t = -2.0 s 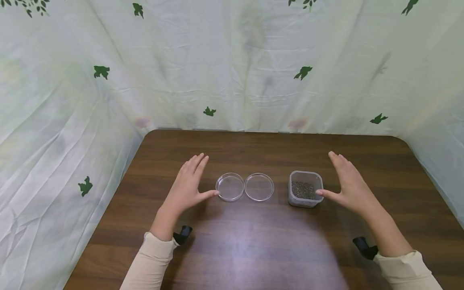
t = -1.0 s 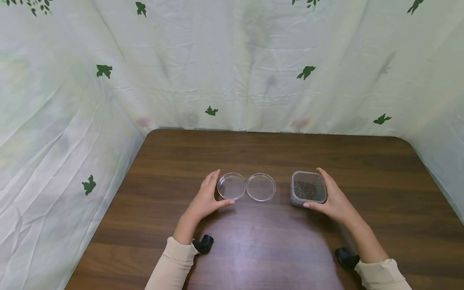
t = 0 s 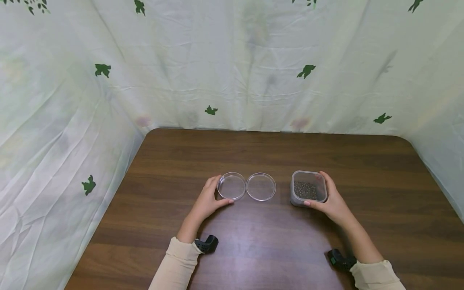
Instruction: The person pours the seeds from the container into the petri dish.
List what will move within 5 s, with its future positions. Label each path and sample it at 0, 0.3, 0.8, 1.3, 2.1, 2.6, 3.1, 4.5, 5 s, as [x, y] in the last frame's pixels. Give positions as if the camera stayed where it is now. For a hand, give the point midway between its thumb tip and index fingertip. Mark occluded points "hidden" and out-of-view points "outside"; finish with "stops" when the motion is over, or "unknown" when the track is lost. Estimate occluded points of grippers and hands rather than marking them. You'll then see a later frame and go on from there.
square plastic seed container: [309, 188] [308, 188] [306, 185] [298, 176] [275, 162] [264, 160] [256, 161] [244, 164] [244, 165]
right hand: [307, 186] [307, 186] [303, 182] [295, 174] [271, 160] [259, 158] [251, 161] [236, 166] [234, 167]

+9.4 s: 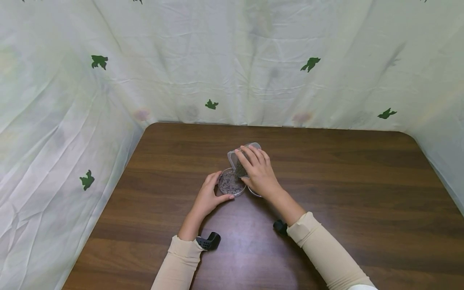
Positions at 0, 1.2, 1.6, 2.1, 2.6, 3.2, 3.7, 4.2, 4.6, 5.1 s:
square plastic seed container: [244, 160] [244, 160] [244, 160] [245, 160] [247, 160] [252, 162] [258, 162] [265, 162] [275, 164] [290, 165]

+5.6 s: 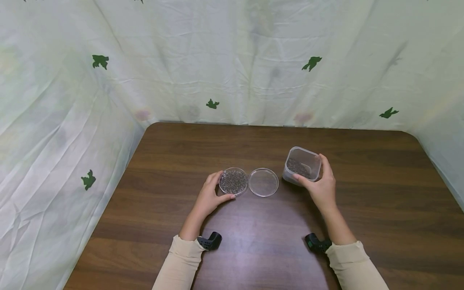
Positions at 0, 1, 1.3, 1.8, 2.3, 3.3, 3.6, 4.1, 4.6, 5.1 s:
square plastic seed container: [302, 167] [316, 170] stops
right hand: [300, 164] [314, 168] [315, 167] [319, 164] [313, 165] [272, 174] [264, 177] [262, 179] stops

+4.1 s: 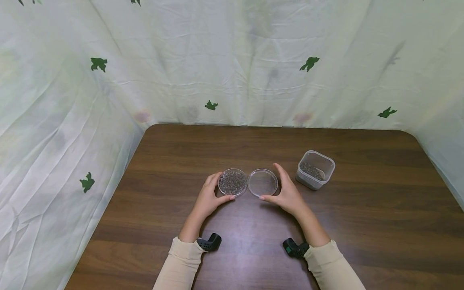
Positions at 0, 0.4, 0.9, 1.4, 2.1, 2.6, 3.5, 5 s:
clear petri dish lid: [262, 183] [262, 183] [263, 183] [262, 183] [262, 182] [260, 182] [254, 179] [249, 177]
right hand: [261, 180] [259, 182] [259, 183] [259, 182] [258, 181] [255, 179] [245, 177] [241, 176]

